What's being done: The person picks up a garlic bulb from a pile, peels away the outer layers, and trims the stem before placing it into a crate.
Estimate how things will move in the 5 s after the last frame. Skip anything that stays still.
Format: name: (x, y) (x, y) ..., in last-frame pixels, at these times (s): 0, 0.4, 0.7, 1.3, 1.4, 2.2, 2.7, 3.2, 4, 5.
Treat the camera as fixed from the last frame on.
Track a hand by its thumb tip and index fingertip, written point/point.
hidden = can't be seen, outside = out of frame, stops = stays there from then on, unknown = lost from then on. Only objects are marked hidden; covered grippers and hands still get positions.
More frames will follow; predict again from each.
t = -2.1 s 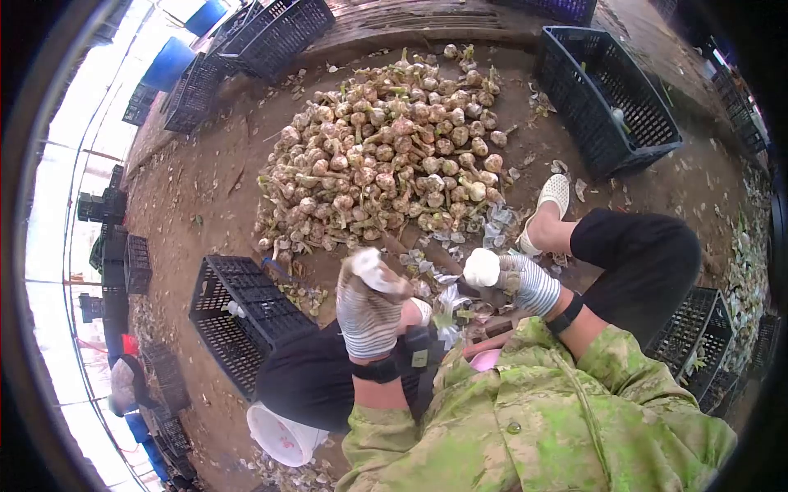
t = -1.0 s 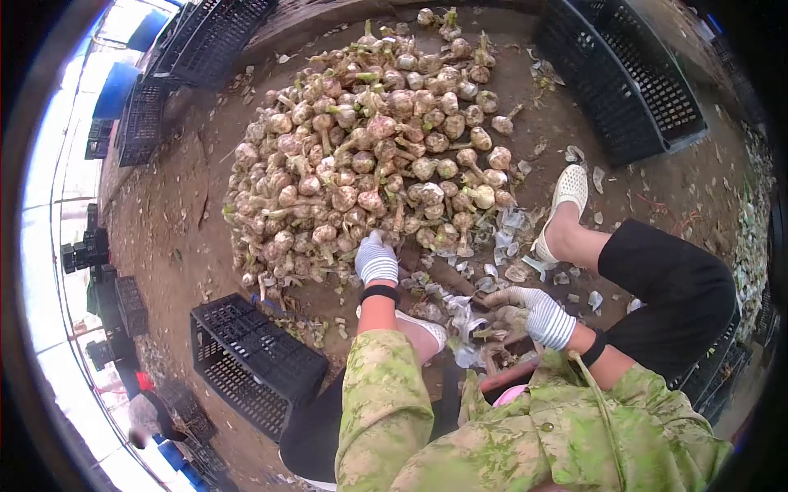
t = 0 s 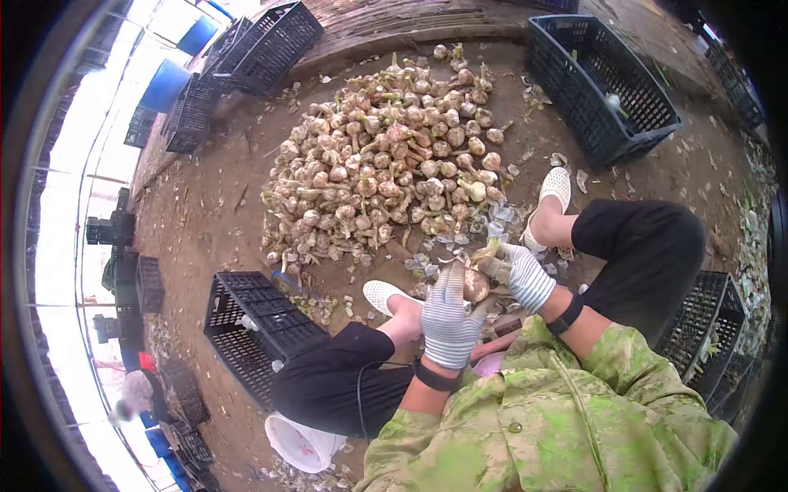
garlic bulb: (474, 285) (467, 284) (452, 293) (447, 284) (411, 299) (482, 284) (491, 249) (479, 274) (629, 122) (629, 122)
garlic bulb: (477, 192) (477, 192) (477, 192) (477, 192) (477, 192) (477, 192) (477, 192) (477, 192) (481, 175) (450, 274)
left hand: (489, 300)/(457, 264) (479, 300)/(452, 264) (415, 274)/(448, 270) (408, 274)/(434, 260) (371, 288)/(401, 269) (454, 279)/(456, 272) (358, 282)/(369, 267) (461, 270)/(459, 261) (478, 280)/(473, 265) (463, 287)/(435, 253)
right hand: (480, 261)/(476, 261) (480, 272)/(473, 270) (470, 292)/(469, 284) (498, 237)/(492, 233) (496, 259)/(489, 250) (488, 301)/(474, 271) (490, 276)/(476, 267) (489, 284)/(473, 280) (471, 186)/(475, 178) (463, 255)/(459, 250)

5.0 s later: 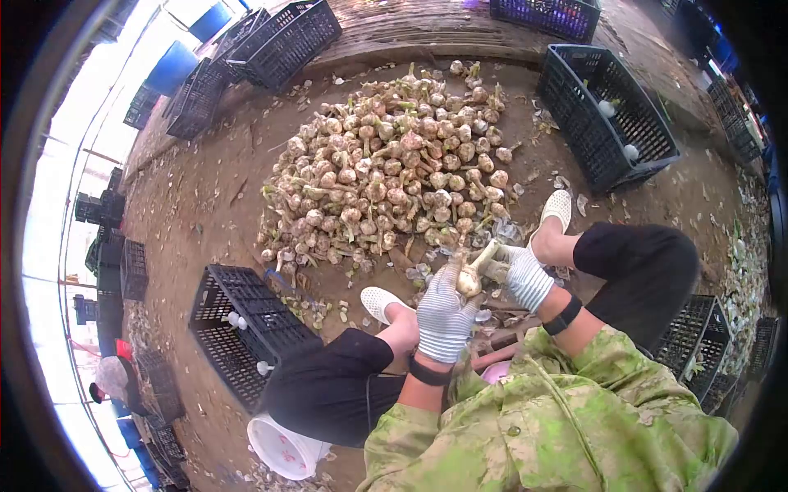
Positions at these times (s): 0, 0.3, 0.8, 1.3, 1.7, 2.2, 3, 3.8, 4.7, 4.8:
garlic bulb: (468, 282) (460, 298) (471, 288) (460, 283) (487, 286) (493, 286) (241, 316) hidden hidden hidden
garlic bulb: hidden hidden hidden hidden hidden hidden hidden (474, 244) (481, 286) (480, 286)
left hand: (478, 296)/(455, 261) (458, 291)/(457, 274) (469, 279)/(456, 262) (442, 270)/(451, 259) (478, 292)/(472, 279) (435, 275)/(441, 271) (315, 273)/(323, 259) (468, 238)/(462, 225) (487, 300)/(470, 270) (484, 298)/(473, 269)
right hand: (481, 265)/(476, 259) (480, 289)/(471, 278) (486, 290)/(480, 283) (489, 296)/(477, 278) (487, 292)/(482, 275) (509, 290)/(482, 271) (481, 265)/(462, 269) (493, 244)/(484, 240) (487, 269)/(482, 269) (488, 268)/(482, 269)

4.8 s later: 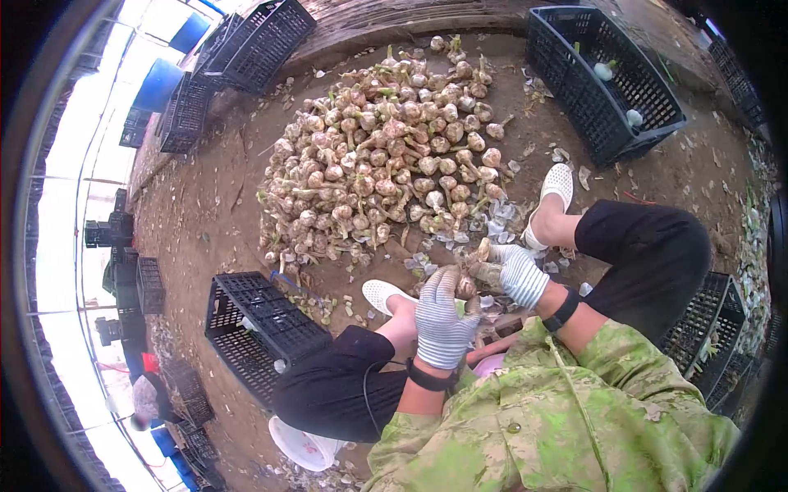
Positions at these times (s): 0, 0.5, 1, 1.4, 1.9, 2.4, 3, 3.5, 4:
garlic bulb: (464, 285) (461, 291) (456, 285) (439, 299) (457, 285) (462, 289) (422, 310) (467, 279) (728, 239)
left hand: (470, 297)/(453, 269) (478, 306)/(442, 274) (469, 299)/(438, 270) (416, 285)/(431, 285) (460, 297)/(448, 275) (458, 284)/(452, 264) (389, 312)/(410, 276) (487, 299)/(465, 262) (476, 268)/(474, 275)
right hand: (471, 266)/(466, 266) (465, 277)/(456, 278) (463, 275)/(460, 274) (454, 303)/(453, 295) (474, 281)/(471, 279) (481, 295)/(477, 290) (476, 312)/(467, 298) (481, 284)/(470, 286) (722, 251)/(722, 230)

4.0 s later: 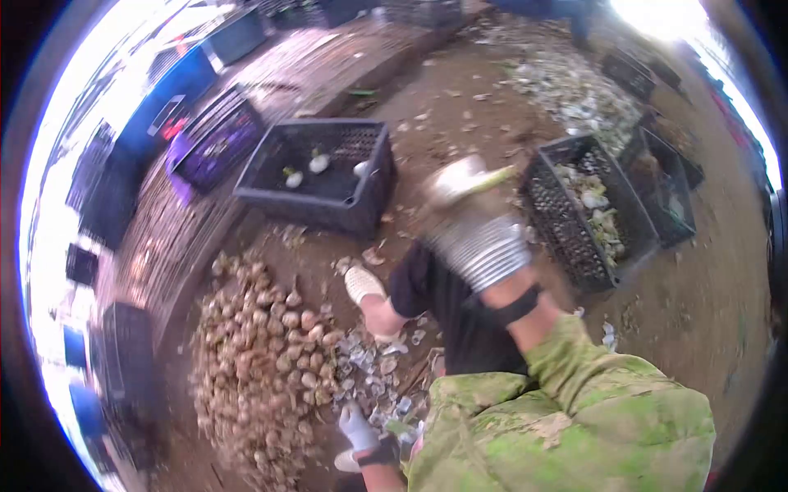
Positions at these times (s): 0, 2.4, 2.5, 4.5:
garlic bulb: (456, 181) (515, 231) stops
left hand: (357, 403)/(361, 408) (332, 419)/(321, 409) (323, 427)/(322, 413) (339, 414)/(343, 399)
right hand: (434, 222)/(421, 206) (344, 412)/(340, 406) (343, 417)/(339, 411) (353, 390)/(336, 384)

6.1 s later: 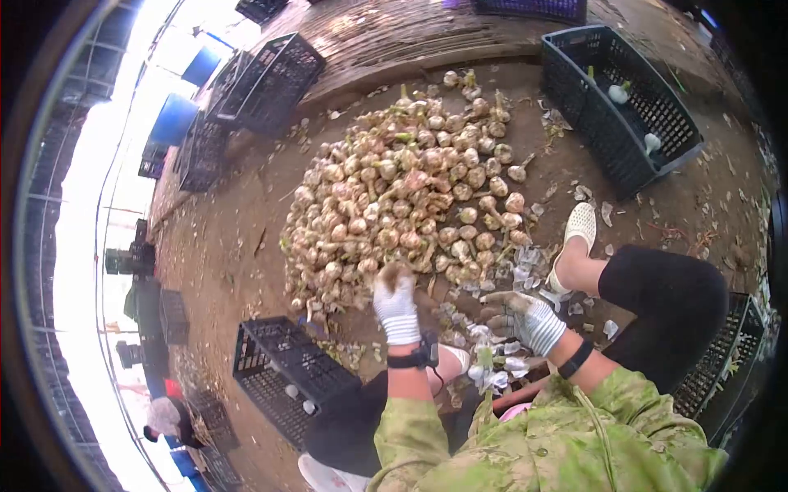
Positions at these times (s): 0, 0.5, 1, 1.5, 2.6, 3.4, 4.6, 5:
garlic bulb: hidden (496, 182) (499, 303) (488, 348) (462, 365) (469, 361) (507, 353) (510, 369)
left hand: (405, 273)/(396, 266) (506, 181)/(484, 184) (493, 308)/(490, 283) (507, 360)/(473, 335) (446, 364)/(457, 341) (477, 352)/(473, 333) (494, 361)/(487, 351) (463, 355)/(464, 349)
right hand: (514, 297)/(491, 298) (516, 277)/(505, 280) (513, 283)/(503, 283) (487, 336)/(488, 326) (481, 364)/(478, 353) (495, 363)/(489, 356) (506, 365)/(506, 340) (519, 383)/(498, 349)

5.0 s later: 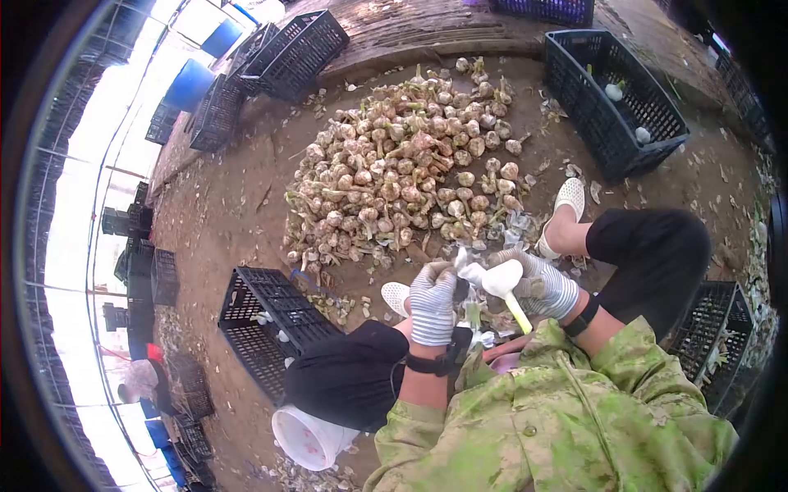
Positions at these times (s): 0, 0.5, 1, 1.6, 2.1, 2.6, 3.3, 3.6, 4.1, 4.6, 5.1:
garlic bulb: (501, 278) (490, 273) (260, 317) hidden hidden hidden hidden hidden hidden hidden hidden
garlic bulb: hidden hidden hidden (423, 134) (492, 239) (484, 267) (475, 277) (469, 279) (461, 282) (469, 276) (477, 263)
left hand: (456, 269)/(457, 265) (425, 285)/(408, 260) (288, 298)/(300, 279) (433, 135)/(410, 134) (503, 254)/(488, 221) (495, 275)/(471, 242) (478, 288)/(470, 253) (474, 294)/(466, 257) (439, 275)/(452, 262) (436, 260)/(457, 253) (443, 283)/(450, 249)
right hand: (510, 287)/(489, 263) (497, 286)/(478, 269) (482, 254)/(470, 258) (506, 232)/(495, 233) (505, 230)/(501, 229) (488, 245)/(487, 248) (487, 258)/(481, 258) (482, 275)/(477, 273) (479, 282)/(474, 271) (498, 271)/(485, 266) (483, 284)/(476, 263)

